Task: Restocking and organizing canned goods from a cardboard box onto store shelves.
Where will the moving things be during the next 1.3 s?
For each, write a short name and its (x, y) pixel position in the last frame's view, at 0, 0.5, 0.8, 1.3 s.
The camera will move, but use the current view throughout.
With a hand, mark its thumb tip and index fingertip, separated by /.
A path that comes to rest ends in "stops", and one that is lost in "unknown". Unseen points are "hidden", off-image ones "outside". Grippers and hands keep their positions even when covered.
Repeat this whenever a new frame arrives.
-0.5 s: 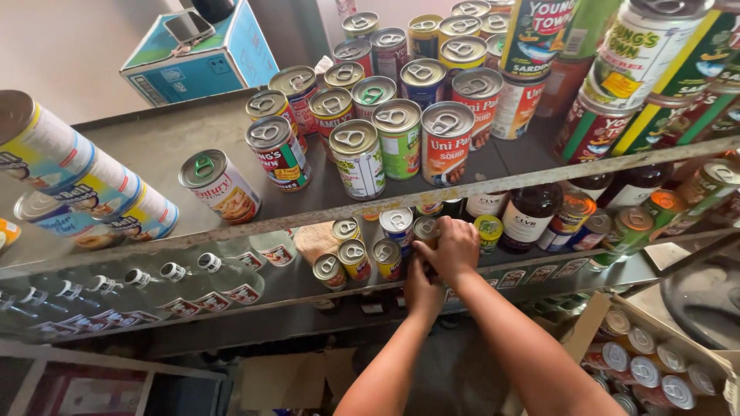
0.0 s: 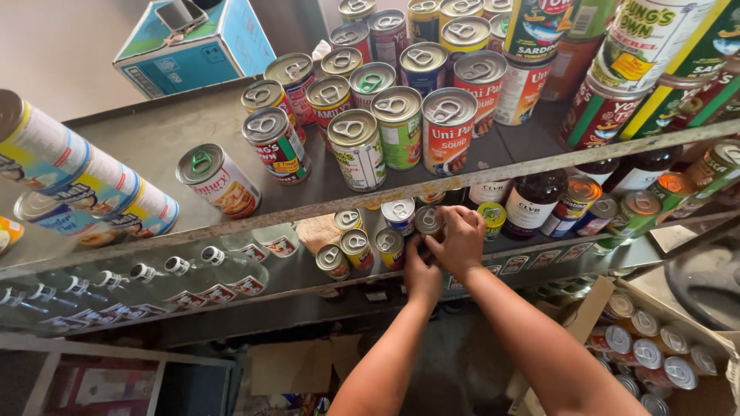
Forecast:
small orange-yellow can with silver lid: (429, 224) (439, 239) (522, 291) outside
left hand: (440, 252)/(423, 233) (432, 239)/(420, 220) (510, 289)/(499, 261) outside/(688, 392)
right hand: (428, 234)/(438, 213) (441, 255)/(450, 222) (511, 315)/(545, 279) outside

